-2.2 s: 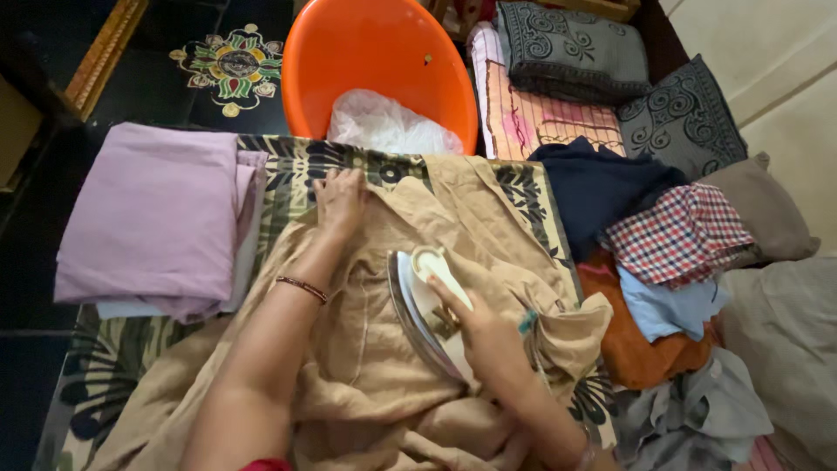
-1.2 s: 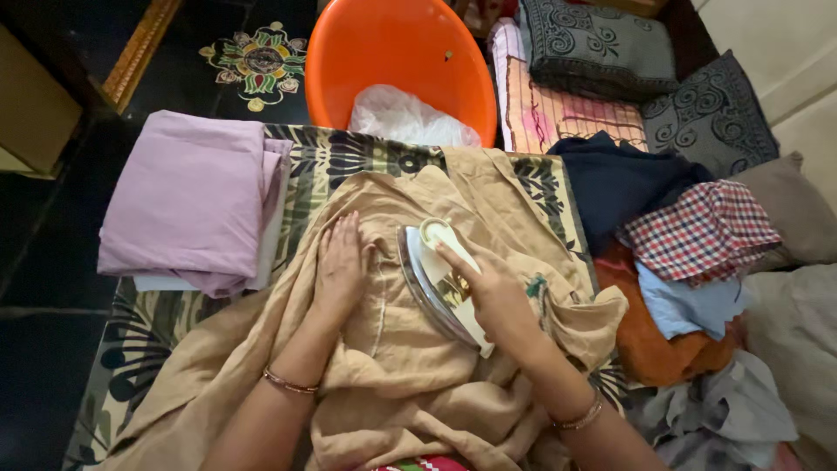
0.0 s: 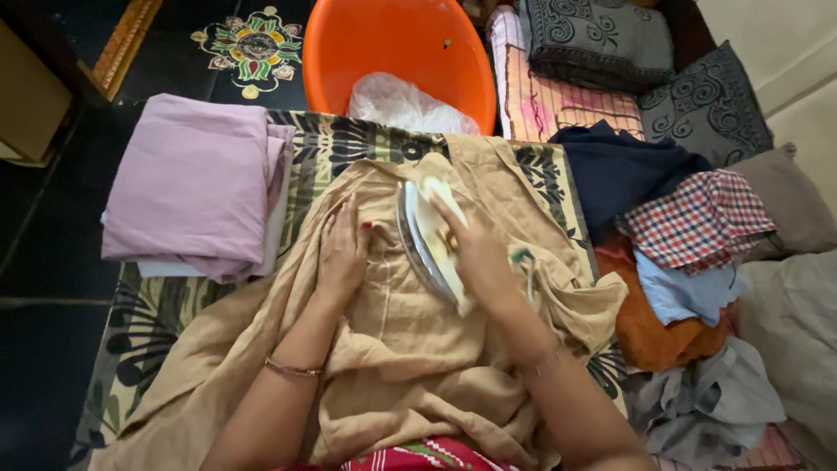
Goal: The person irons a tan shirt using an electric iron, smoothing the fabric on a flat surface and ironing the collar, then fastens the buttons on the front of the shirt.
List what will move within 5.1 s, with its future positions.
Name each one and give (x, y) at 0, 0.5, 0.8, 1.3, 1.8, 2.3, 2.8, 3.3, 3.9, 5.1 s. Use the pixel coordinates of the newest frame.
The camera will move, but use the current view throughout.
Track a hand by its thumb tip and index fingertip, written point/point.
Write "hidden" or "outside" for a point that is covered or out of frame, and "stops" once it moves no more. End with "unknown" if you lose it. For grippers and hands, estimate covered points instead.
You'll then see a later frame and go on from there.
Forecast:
white electric iron: (434, 242) (440, 266) (453, 281) (419, 225) (441, 276) (439, 273) (407, 210) (442, 269) (425, 239) (427, 354)
tan shirt: (392, 314) (391, 320) (391, 310) (393, 312) (393, 299) (390, 298) (392, 300) (389, 298) (389, 308) (388, 309)
left hand: (365, 226)/(351, 197) (362, 224)/(346, 197) (369, 227)/(354, 198) (363, 214)/(348, 185) (380, 159)/(372, 148) (368, 151)/(366, 146) (377, 154)/(369, 148) (369, 155)/(366, 153) (358, 198)/(356, 161) (339, 253)/(333, 234)
right hand: (467, 243)/(433, 198) (476, 267)/(440, 220) (490, 292)/(455, 240) (448, 220)/(412, 179) (474, 278)/(438, 235) (468, 278)/(433, 235) (431, 210)/(403, 167) (472, 279)/(444, 231) (454, 240)/(417, 194) (458, 356)/(411, 342)

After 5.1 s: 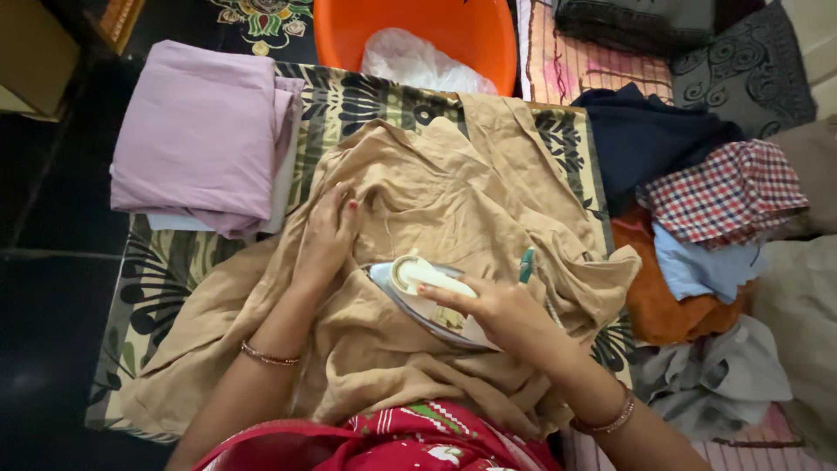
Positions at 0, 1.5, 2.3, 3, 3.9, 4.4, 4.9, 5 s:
white electric iron: (435, 304) (457, 284) (454, 261) (456, 254) (449, 265) (423, 202) (466, 272) (466, 265)
left hand: (351, 202)/(347, 183) (354, 225)/(366, 199) (409, 182)/(399, 147) (395, 136)/(400, 126) (392, 143)/(392, 136) (382, 130)/(384, 122) (421, 208)/(411, 175) (417, 211)/(408, 175)
right hand: (467, 307)/(421, 290) (496, 297)/(460, 244) (492, 278)/(458, 221) (490, 264)/(459, 214) (484, 273)/(447, 232) (437, 203)/(416, 160) (497, 283)/(469, 227) (497, 277)/(472, 222)

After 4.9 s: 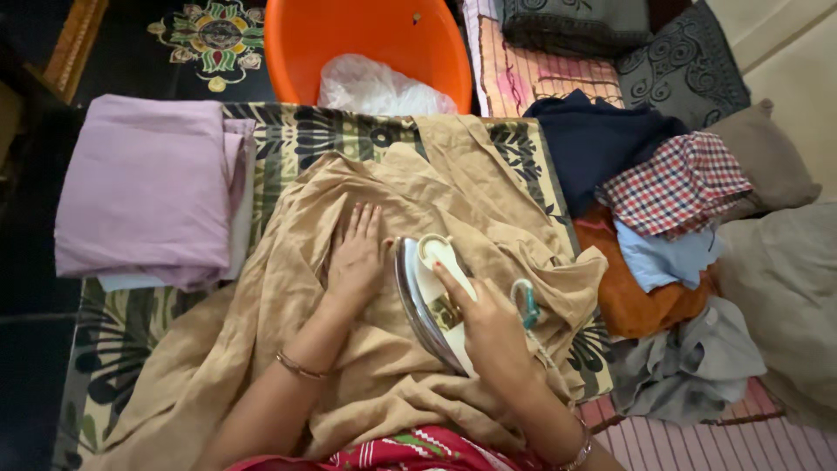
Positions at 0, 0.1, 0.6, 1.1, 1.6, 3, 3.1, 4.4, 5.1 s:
white electric iron: (437, 304) (436, 295) (424, 239) (434, 247) (433, 287) (377, 231) (382, 240) (451, 285) (432, 296)
left hand: (389, 239)/(376, 207) (387, 241)/(373, 207) (377, 234)/(358, 199) (380, 237)/(358, 202) (380, 235)/(361, 202) (322, 212)/(321, 188) (328, 214)/(322, 187) (373, 236)/(359, 201) (373, 232)/(354, 199)
right hand: (470, 309)/(433, 259) (470, 302)/(436, 252) (455, 236)/(419, 189) (462, 246)/(432, 201) (465, 294)/(429, 244) (403, 225)/(366, 185) (410, 235)/(372, 195) (486, 296)/(451, 243) (467, 298)/(430, 253)

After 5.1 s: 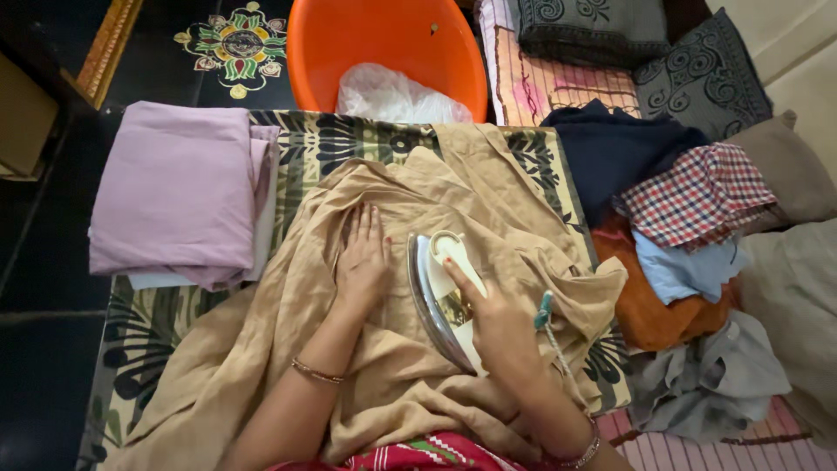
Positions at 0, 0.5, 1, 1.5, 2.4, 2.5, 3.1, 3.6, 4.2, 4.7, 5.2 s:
white electric iron: (447, 302) (429, 237) (418, 281) (430, 293) (442, 270) (446, 281) (429, 236) (407, 244) (432, 321) (386, 265) (420, 338)
tan shirt: (395, 307) (399, 308) (391, 314) (384, 294) (395, 297) (392, 297) (399, 306) (393, 311) (383, 306) (390, 327) (382, 300)
left hand: (388, 237)/(371, 205) (350, 212)/(357, 194) (358, 216)/(358, 193) (368, 181)/(355, 158) (371, 180)/(357, 158) (374, 178)/(357, 158) (359, 236)/(357, 209) (355, 235)/(347, 199) (333, 251)/(337, 217) (358, 250)/(333, 209) (314, 275)/(326, 228)
right hand: (482, 306)/(446, 259) (457, 234)/(423, 192) (441, 277)/(411, 239) (460, 298)/(424, 256) (472, 279)/(441, 229) (473, 284)/(447, 237) (454, 234)/(425, 188) (427, 239)/(397, 201) (468, 326)/(426, 289) (399, 260)/(365, 227) (459, 342)/(415, 309)

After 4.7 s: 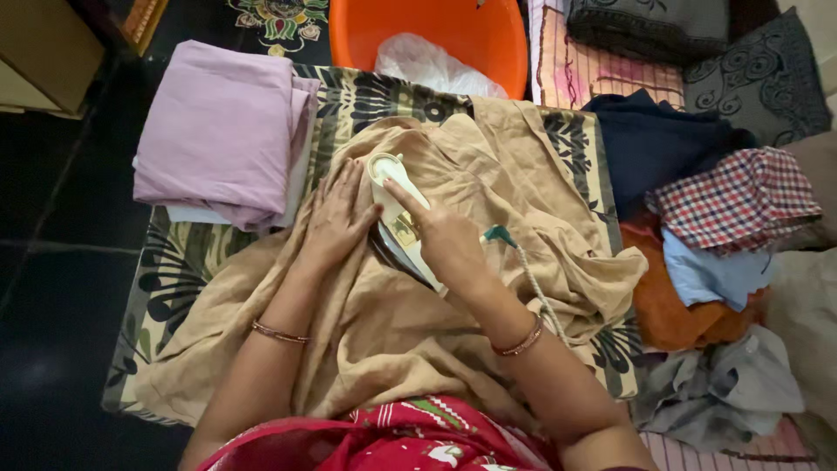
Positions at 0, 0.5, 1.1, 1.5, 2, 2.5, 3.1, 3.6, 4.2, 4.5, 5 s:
white electric iron: (403, 222) (427, 295) (440, 263) (458, 238) (467, 263) (463, 201) (460, 292) (725, 366) (733, 359) (732, 354) (693, 353)
tan shirt: (399, 288) (394, 259) (394, 276) (399, 272) (401, 278) (403, 269) (417, 277) (416, 285) (439, 261) (479, 277) (425, 308)
left hand: (377, 207)/(356, 163) (330, 226)/(347, 181) (333, 230)/(351, 185) (334, 232)/(351, 185) (332, 232)/(345, 189) (334, 227)/(347, 182) (335, 220)/(350, 184) (364, 214)/(369, 184) (479, 176)/(491, 162) (449, 138)/(443, 127) (404, 309)/(410, 285)
right hand: (416, 219)/(386, 181) (466, 307)/(426, 267) (478, 273)/(441, 222) (494, 250)/(465, 197) (505, 284)/(473, 223) (483, 199)/(471, 149) (462, 291)/(457, 242) (735, 378)/(746, 350) (724, 383)/(733, 375) (723, 377)/(720, 370) (687, 374)/(675, 372)

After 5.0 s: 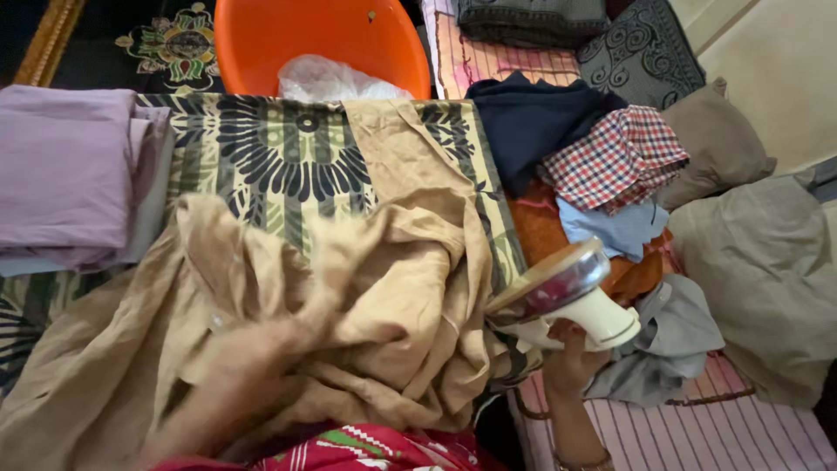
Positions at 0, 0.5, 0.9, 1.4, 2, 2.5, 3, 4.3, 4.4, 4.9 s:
white electric iron: (560, 298) (572, 316) (561, 292) (563, 306) stops
tan shirt: (307, 314) (285, 339) (305, 337) (267, 353) (211, 405) (233, 392) (229, 383) (271, 366) (264, 354) (287, 280)
left hand: (283, 319)/(288, 294) (341, 409)/(347, 364) (283, 405)/(297, 343) (231, 423)/(240, 383) outside/(206, 460) outside outside/(208, 398) (194, 404)/(212, 342) (101, 454)/(121, 379) (128, 32)/outside
right hand: (576, 323)/(568, 324) (560, 332)/(563, 318) (560, 329)/(555, 320) (637, 367)/(648, 371) outside/(296, 439) (334, 454)/(333, 413) (311, 431)/(300, 385) (420, 314)/(460, 241) (411, 313)/(449, 239) (514, 277)/(518, 260)

